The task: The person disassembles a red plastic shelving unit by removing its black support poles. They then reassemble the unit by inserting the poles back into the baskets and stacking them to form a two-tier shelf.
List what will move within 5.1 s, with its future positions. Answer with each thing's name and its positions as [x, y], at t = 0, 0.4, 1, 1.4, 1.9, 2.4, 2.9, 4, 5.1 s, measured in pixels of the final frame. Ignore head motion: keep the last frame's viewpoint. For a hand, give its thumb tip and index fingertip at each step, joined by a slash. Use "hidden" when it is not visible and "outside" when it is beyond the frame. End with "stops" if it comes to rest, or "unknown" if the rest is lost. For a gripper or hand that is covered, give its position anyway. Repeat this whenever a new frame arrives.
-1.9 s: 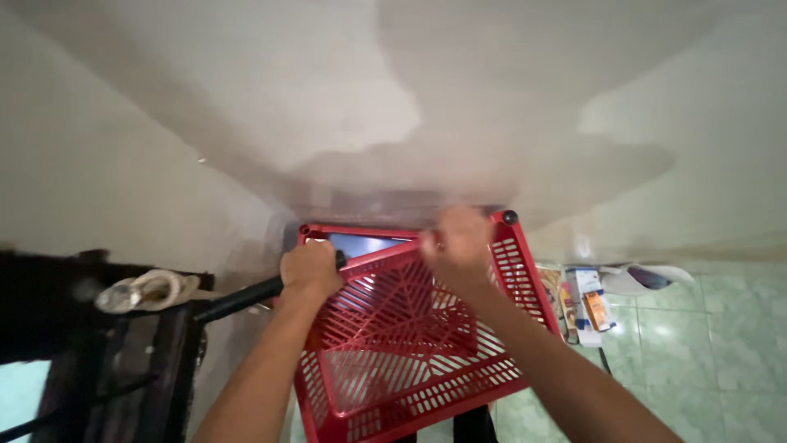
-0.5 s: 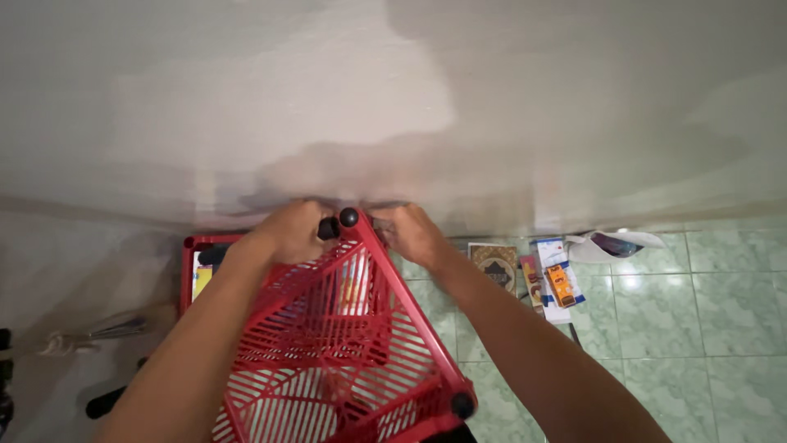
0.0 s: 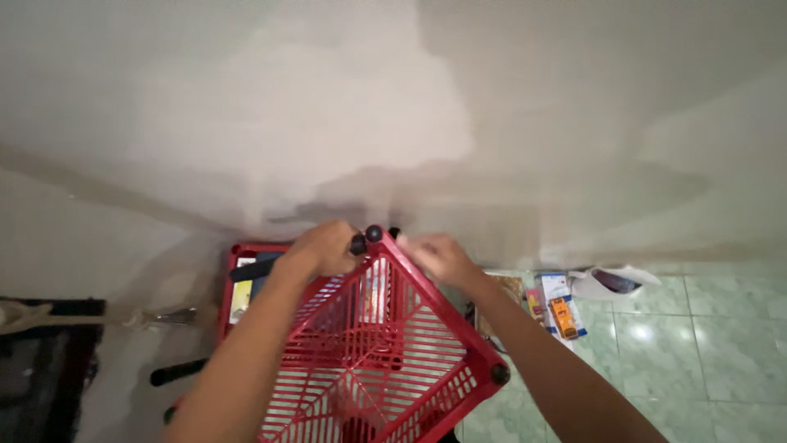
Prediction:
red plastic basket tray: [357, 367] [411, 376] [466, 355] [464, 348] [454, 347] [440, 342] [419, 352] [325, 332] [328, 336]
black support pole: [277, 265] [289, 286] [318, 286] [334, 293] [356, 256] [296, 371] [319, 327] [238, 331] [238, 331]
black support pole: [393, 234] [387, 235] [377, 237] [378, 235] [391, 232] [375, 340] [338, 321] [274, 309] [274, 309]
black support pole: [181, 370] [181, 370] [181, 370] [181, 370] [181, 370] [181, 370] [181, 370] [178, 385] [291, 310]
left hand: [349, 262]/[347, 258] [378, 249]/[364, 249] [369, 242]/[367, 223] [382, 247]/[373, 224] [383, 222]/[363, 215] [372, 300]/[354, 294] [333, 343]/[296, 315] [170, 392]/[159, 385] [268, 325]/[253, 320]
right hand: [401, 249]/[402, 249] [468, 291]/[460, 277] [576, 323]/[571, 314] [567, 319]/[564, 310] [561, 320]/[555, 315] [544, 307]/[537, 297] [520, 304]/[512, 296] [406, 302]/[405, 298] [420, 293]/[419, 289]

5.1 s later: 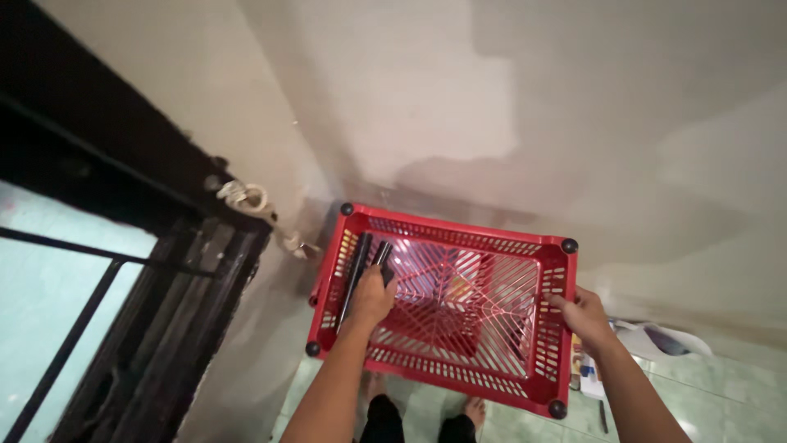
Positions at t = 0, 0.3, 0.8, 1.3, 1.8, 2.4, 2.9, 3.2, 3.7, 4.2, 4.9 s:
red plastic basket tray: [443, 308] [449, 316] [451, 311] [482, 326] [493, 351] outside outside outside outside outside outside
black support pole: [385, 274] [404, 263] [406, 300] outside stops
left hand: [398, 279]/[382, 270] [415, 266]/[400, 245] [403, 279]/[396, 248] [383, 346]/[380, 331] [407, 389]/[408, 373] outside outside outside outside [469, 437]/[470, 435] [409, 406]/[407, 368]
right hand: [551, 297]/[547, 294] [568, 299]/[562, 297] [583, 302]/[576, 300] [628, 321]/[624, 311] [666, 442]/[676, 432] outside outside outside outside [523, 438]/[515, 437] [467, 399]/[466, 384]

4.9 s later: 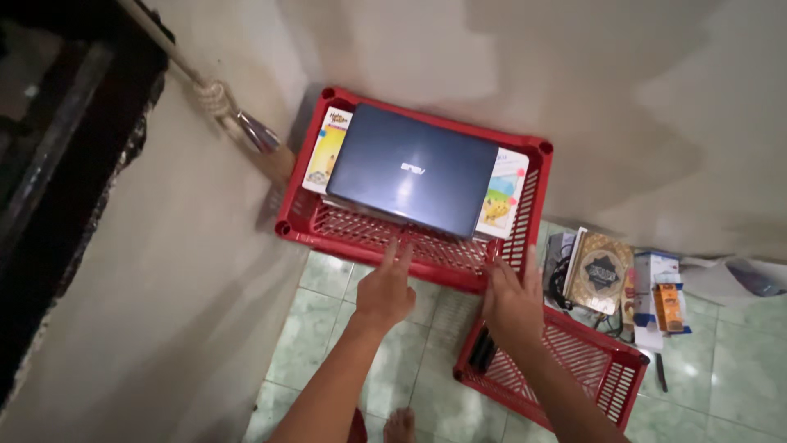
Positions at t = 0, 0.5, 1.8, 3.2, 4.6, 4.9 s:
red plastic basket tray: [559, 369] [559, 369] [559, 369] [423, 372] [465, 329] [465, 329]
dark blue ASUS laptop: [412, 170] [406, 154] [591, 294] [606, 364] [547, 330] [552, 332]
left hand: [408, 292]/[406, 245] [387, 189]/[388, 197] [620, 357]/[612, 350] [369, 395]/[357, 381] [568, 414]/[576, 399] [576, 404]/[583, 390]
right hand: [490, 283]/[490, 264] [460, 219]/[473, 208] [723, 366]/[702, 352] outside/[667, 439] [641, 405]/[644, 415] [644, 409]/[653, 420]

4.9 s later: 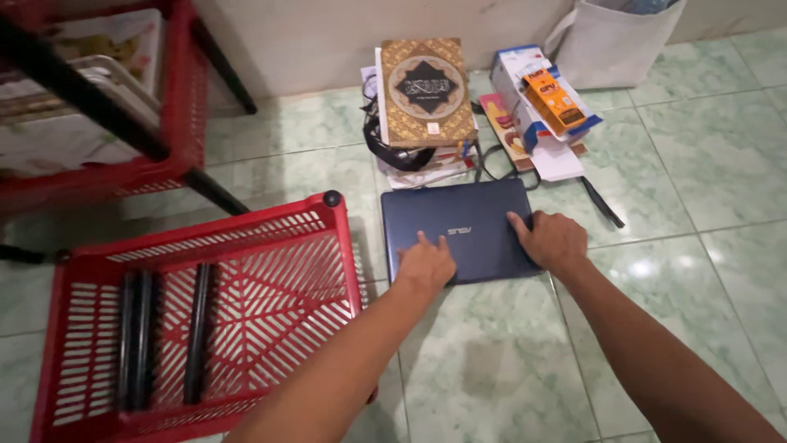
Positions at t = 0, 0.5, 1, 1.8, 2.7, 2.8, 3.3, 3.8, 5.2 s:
dark blue ASUS laptop: [460, 231] [476, 214] stops
board book stack with blue-green cover: outside outside outside outside outside outside outside outside [582, 182]
left hand: [434, 260]/[438, 237] [319, 174]/[311, 196] outside [51, 17]/outside outside outside outside outside [529, 251]/[563, 197]
right hand: [509, 214]/[537, 228] [380, 168]/[401, 170] outside [153, 19]/outside outside outside outside outside [607, 222]/[603, 190]

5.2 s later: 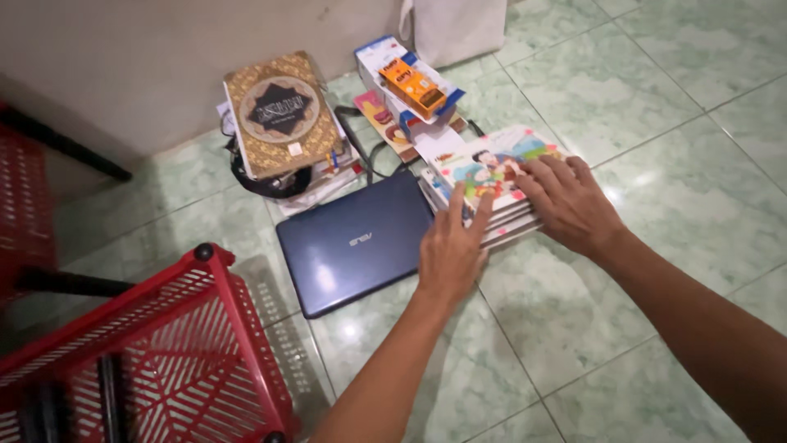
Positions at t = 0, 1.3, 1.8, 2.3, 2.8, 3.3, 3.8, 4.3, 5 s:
board book stack with blue-green cover: [498, 178] [508, 167] [527, 222] stops
left hand: [478, 251]/[487, 196] [449, 243]/[439, 217] [323, 160]/[375, 153] outside outside outside outside outside outside
right hand: [536, 202]/[521, 176] [543, 207]/[527, 185] [445, 135]/[410, 135] outside outside outside outside outside outside

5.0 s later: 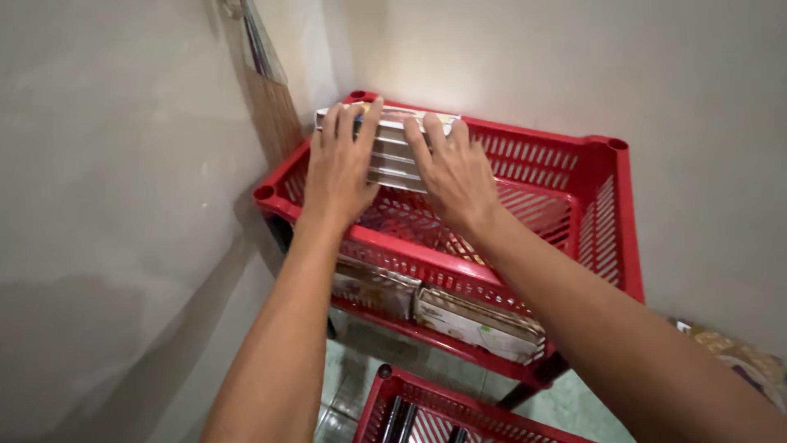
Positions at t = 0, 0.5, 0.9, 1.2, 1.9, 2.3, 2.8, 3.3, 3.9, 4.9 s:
board book stack with yellow cover: [391, 148] [415, 149] [572, 113] outside outside outside outside outside outside outside
left hand: [372, 183]/[376, 98] [370, 177]/[381, 102] [487, 160]/[522, 80] [725, 220]/outside outside outside outside outside outside outside
right hand: [436, 173]/[412, 115] [466, 190]/[442, 113] [606, 173]/[631, 94] outside outside outside outside outside outside outside

